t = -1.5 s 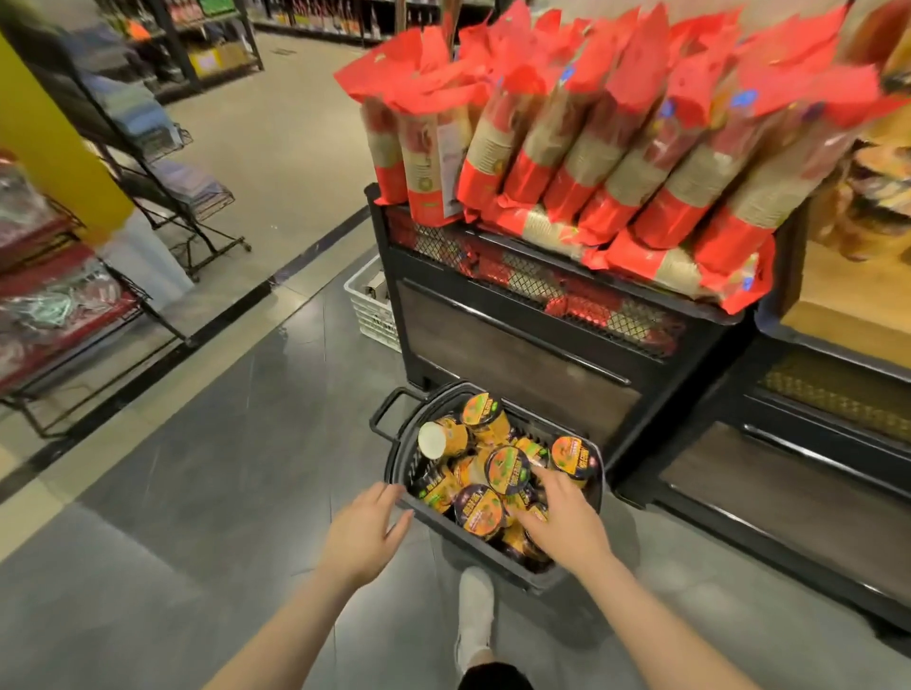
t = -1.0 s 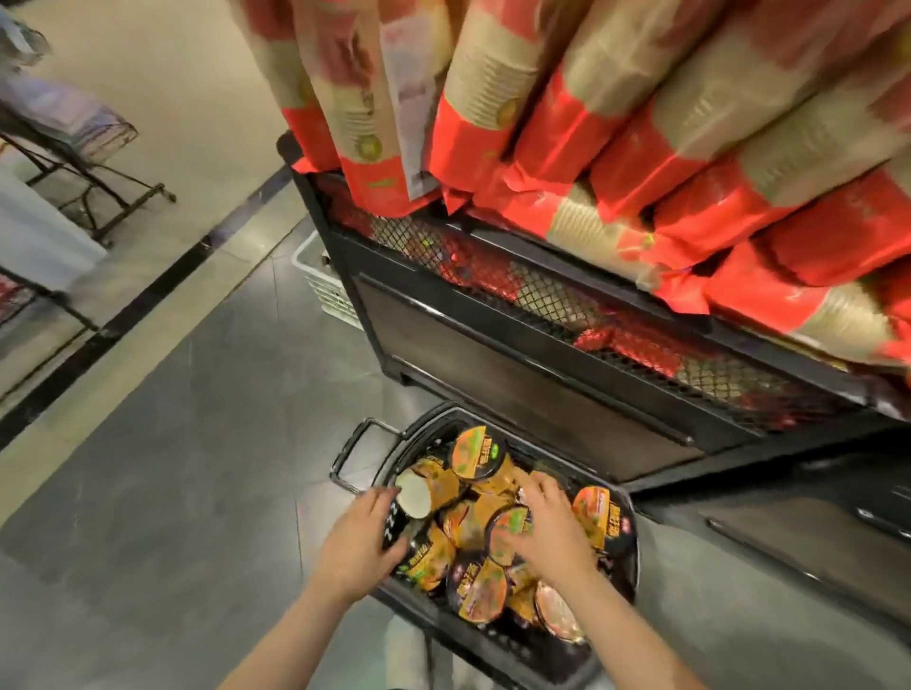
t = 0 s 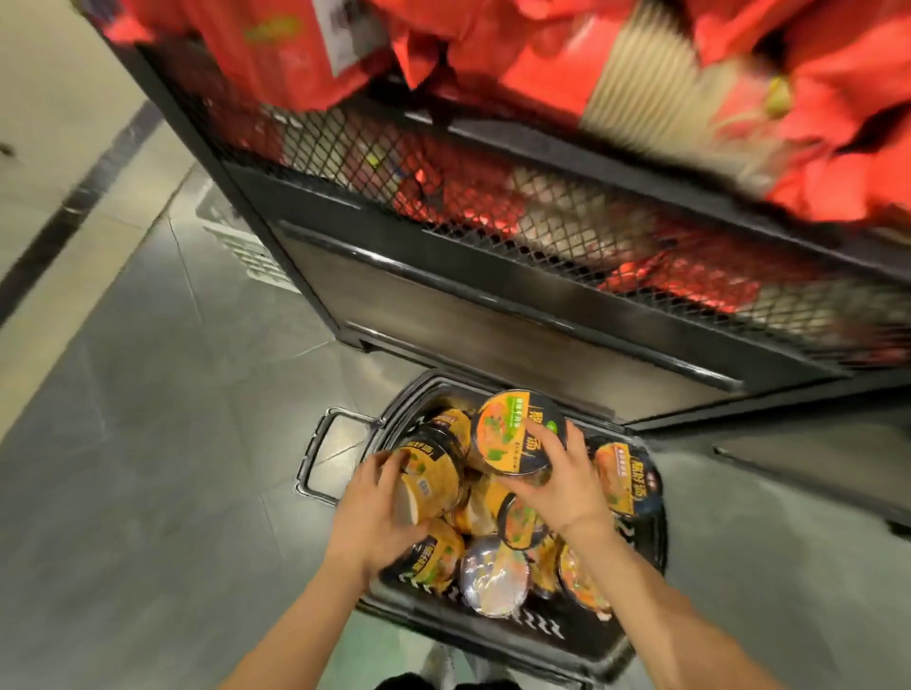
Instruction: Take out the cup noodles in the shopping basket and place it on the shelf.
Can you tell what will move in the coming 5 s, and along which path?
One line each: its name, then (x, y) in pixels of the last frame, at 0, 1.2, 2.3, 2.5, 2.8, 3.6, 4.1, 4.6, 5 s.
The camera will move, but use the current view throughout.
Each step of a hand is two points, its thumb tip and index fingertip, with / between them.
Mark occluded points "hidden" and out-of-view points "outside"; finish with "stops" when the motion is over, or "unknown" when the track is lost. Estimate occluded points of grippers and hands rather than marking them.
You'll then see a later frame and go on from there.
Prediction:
yellow cup noodles with black lid: (518, 434) outside outside outside outside outside outside stops
yellow cup noodles with black lid: (426, 475) outside outside outside outside outside outside outside outside
left hand: (437, 528)/(404, 456) outside outside outside outside outside outside outside outside
right hand: (503, 481)/(522, 422) outside outside outside outside outside outside outside outside

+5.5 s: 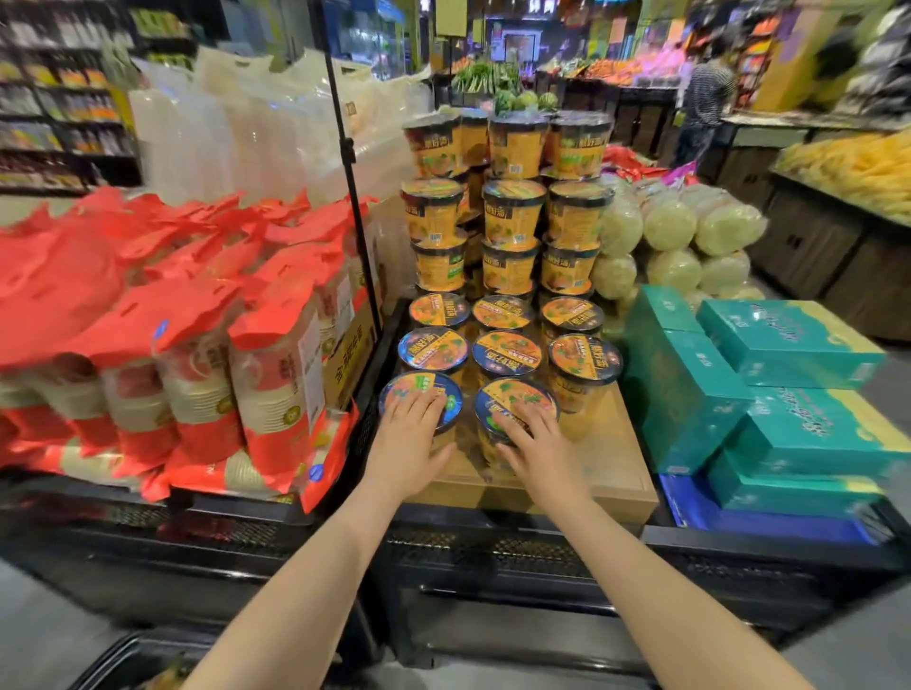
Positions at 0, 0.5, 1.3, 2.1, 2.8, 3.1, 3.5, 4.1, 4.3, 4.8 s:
left hand: (451, 446)/(438, 401) (456, 441)/(437, 379) outside/(308, 681) outside outside outside outside outside outside outside
right hand: (503, 457)/(500, 422) (491, 429)/(496, 382) outside/(458, 625) outside outside outside outside outside outside outside

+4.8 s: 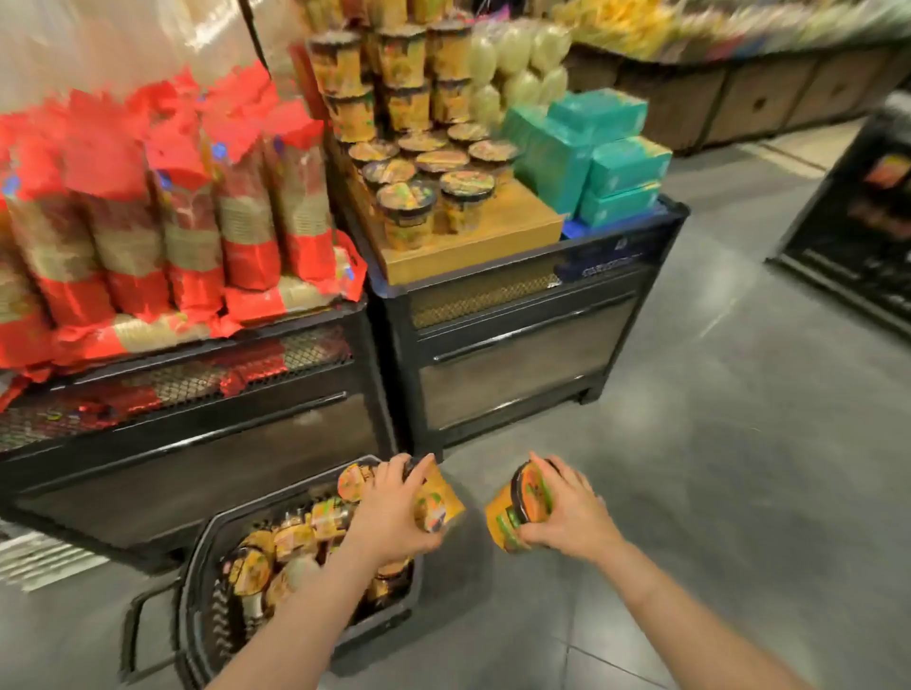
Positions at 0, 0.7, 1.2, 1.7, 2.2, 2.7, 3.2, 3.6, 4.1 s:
yellow cup noodles with black lid: (433, 499) (571, 389) (519, 286) (474, 244) (471, 248) (505, 213) (517, 171) (460, 120) (385, 115)
yellow cup noodles with black lid: (518, 508) (647, 403) (581, 269) (522, 188) (512, 192) (521, 186) stops
left hand: (442, 528)/(429, 456) (584, 416)/(568, 355) (536, 295)/(507, 252) (503, 243)/(449, 218) (504, 236)/(447, 230) (520, 237)/(493, 179) (515, 163)/(485, 128) (427, 179)/(403, 164) (408, 176)/(379, 170)
right hand: (520, 535)/(529, 450) (656, 414)/(656, 355) (588, 269)/(588, 222) (524, 190)/(515, 150) (504, 189)/(498, 161) (521, 195)/(498, 178) (529, 174)/(520, 137) (463, 121)/(469, 78) (387, 130)/(392, 90)

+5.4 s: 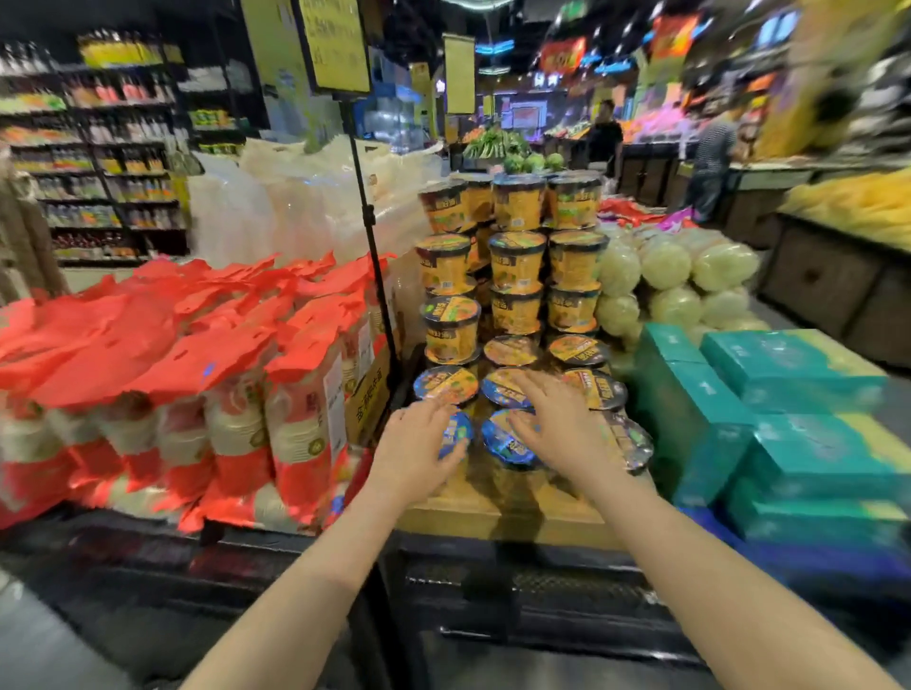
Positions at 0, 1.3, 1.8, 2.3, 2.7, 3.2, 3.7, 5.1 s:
left hand: (465, 440)/(450, 414) outside outside outside outside outside outside outside
right hand: (507, 416)/(513, 374) outside outside outside outside outside outside outside

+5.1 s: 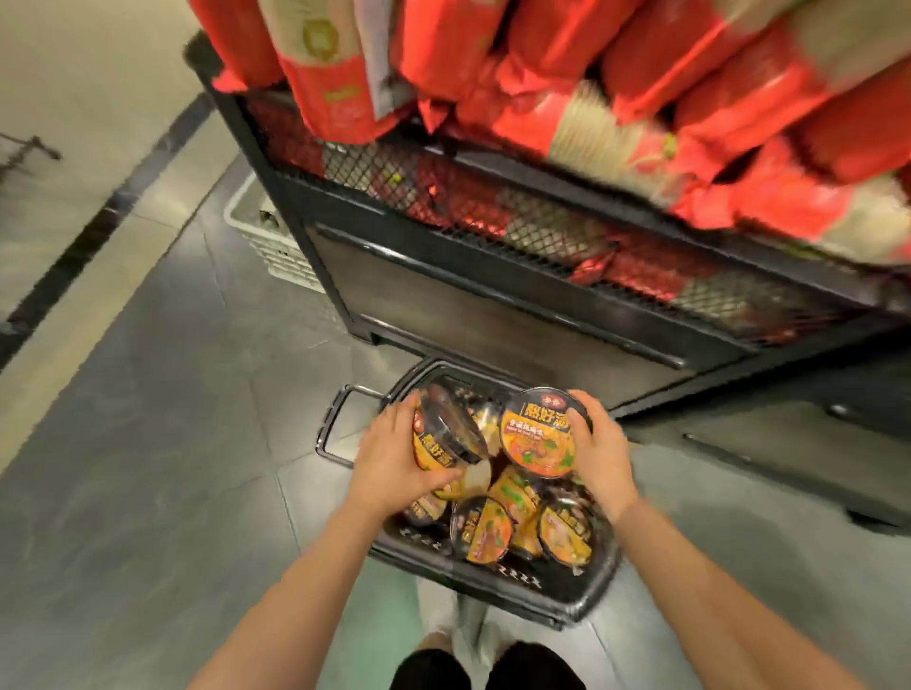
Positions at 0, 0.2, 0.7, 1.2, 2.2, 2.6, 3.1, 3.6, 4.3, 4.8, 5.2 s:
yellow cup noodles with black lid: (446, 434) (524, 420) outside outside outside outside outside outside outside outside outside
yellow cup noodles with black lid: (545, 432) (661, 453) outside outside outside outside outside stops
left hand: (467, 468)/(416, 389) (562, 476)/(497, 363) outside outside outside outside outside outside outside outside outside
right hand: (571, 414)/(569, 396) (709, 443)/(703, 418) outside outside outside outside outside outside outside outside outside

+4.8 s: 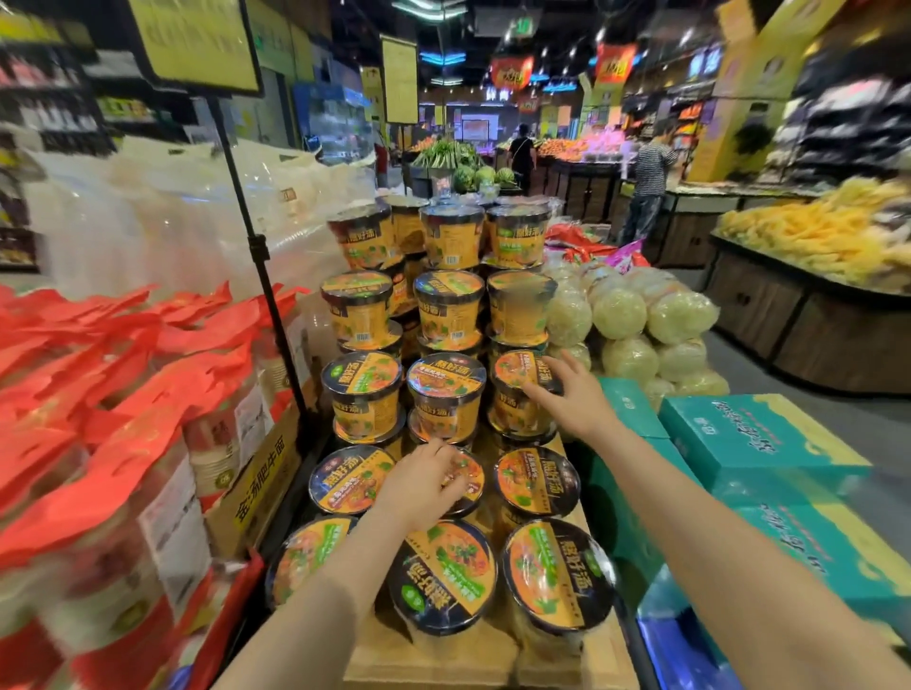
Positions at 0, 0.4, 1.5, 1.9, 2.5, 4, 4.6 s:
left hand: (467, 472)/(460, 455) (488, 519)/(478, 482) outside unknown
right hand: (523, 382)/(544, 355) (541, 500)/(552, 461) outside outside outside outside outside

